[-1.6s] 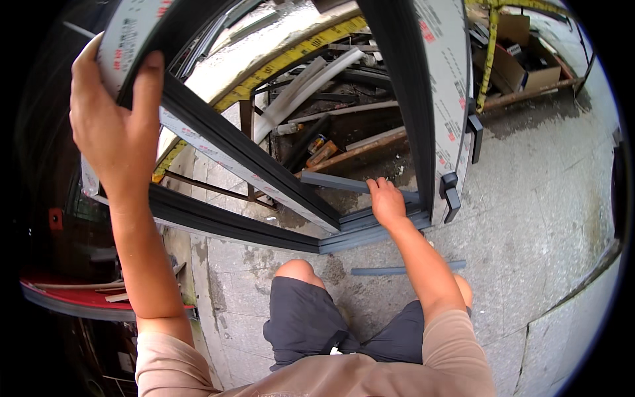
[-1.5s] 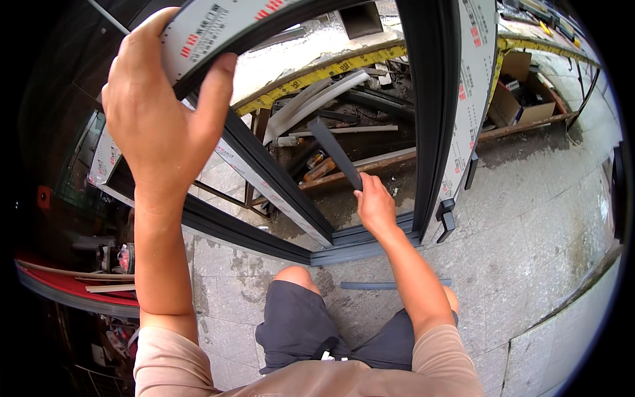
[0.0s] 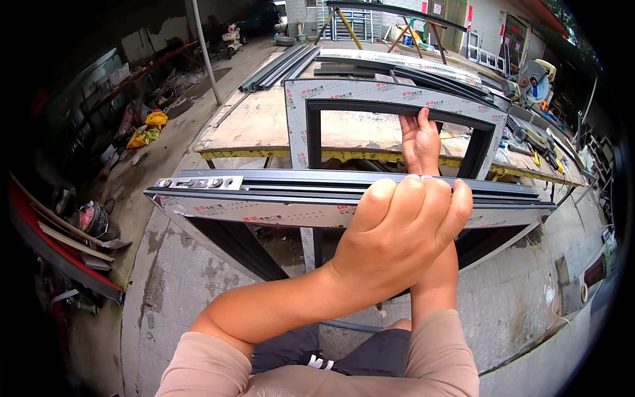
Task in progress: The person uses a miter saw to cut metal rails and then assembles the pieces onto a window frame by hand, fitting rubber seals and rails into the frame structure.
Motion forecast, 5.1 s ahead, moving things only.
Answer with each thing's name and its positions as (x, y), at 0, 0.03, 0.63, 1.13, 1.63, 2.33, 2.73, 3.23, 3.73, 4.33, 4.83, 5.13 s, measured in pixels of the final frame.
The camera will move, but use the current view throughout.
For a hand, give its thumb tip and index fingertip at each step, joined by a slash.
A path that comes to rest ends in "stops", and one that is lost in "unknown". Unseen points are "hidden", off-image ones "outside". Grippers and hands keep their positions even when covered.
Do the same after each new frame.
aluminum window frame with white protective film: (342, 233) (340, 232) (337, 223) (398, 231) (433, 231) (330, 224) (324, 220) (341, 192) (340, 187) (363, 190) (360, 189) (340, 192)
dark gray metal rail strip: (407, 111) (405, 111) (405, 110) (401, 110) (402, 110) (405, 108) (409, 133) (374, 215) (358, 158) (356, 138) (357, 129) (350, 127)
left hand: (436, 211)/(453, 189) (436, 210)/(453, 188) (434, 200)/(447, 180) (420, 213)/(446, 179) (417, 214)/(447, 179) (446, 204)/(453, 180) (448, 199)/(456, 173) (431, 159)/(422, 116) (417, 134)/(401, 96) (407, 127)/(394, 91) (410, 125)/(395, 91) (414, 129)/(396, 93)
right hand: (424, 109)/(418, 106) (425, 109)/(419, 105) (426, 108)/(419, 104) (416, 104)/(410, 101) (416, 103)/(409, 101) (432, 106)/(423, 102) (434, 122)/(425, 115) (372, 215)/(366, 206) (383, 160)/(376, 153) (371, 129)/(366, 117) (380, 119)/(369, 111) (384, 118)/(372, 106)

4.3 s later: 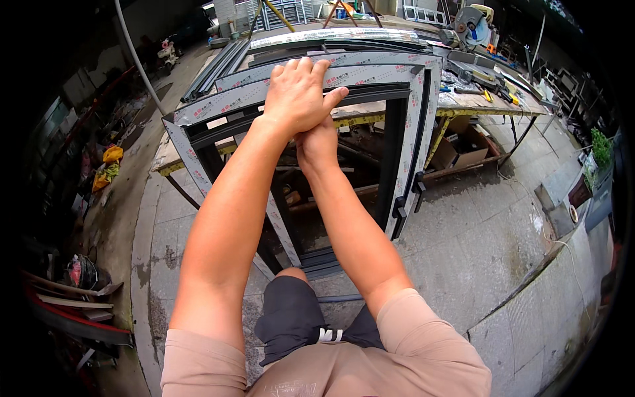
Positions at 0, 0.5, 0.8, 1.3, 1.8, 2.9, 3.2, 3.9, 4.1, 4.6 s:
aluminum window frame with white protective film: (316, 159) (312, 159) (295, 167) (296, 165) (298, 167) (302, 164) (303, 163) (301, 166) (301, 167) (297, 158)
dark gray metal rail strip: (298, 113) (297, 105) (291, 104) (297, 98) (303, 94) (307, 91) (305, 91) (301, 93) (304, 93) hidden
left hand: (343, 90)/(324, 60) (345, 88)/(325, 60) (350, 91)/(327, 62) (358, 89)/(336, 65) (361, 87)/(339, 67) (344, 85)/(341, 65) (344, 84)/(341, 64) (343, 76)/(342, 65) (344, 76)/(342, 65) (338, 84)/(333, 62)
right hand: (309, 101)/(303, 91) (316, 90)/(306, 85) (320, 88)/(308, 80) (332, 85)/(313, 81) (341, 84)/(315, 85) (336, 91)/(321, 85) (334, 90)/(321, 84) (329, 91)/(317, 85) (332, 92)/(320, 87) (321, 86)/(312, 81)

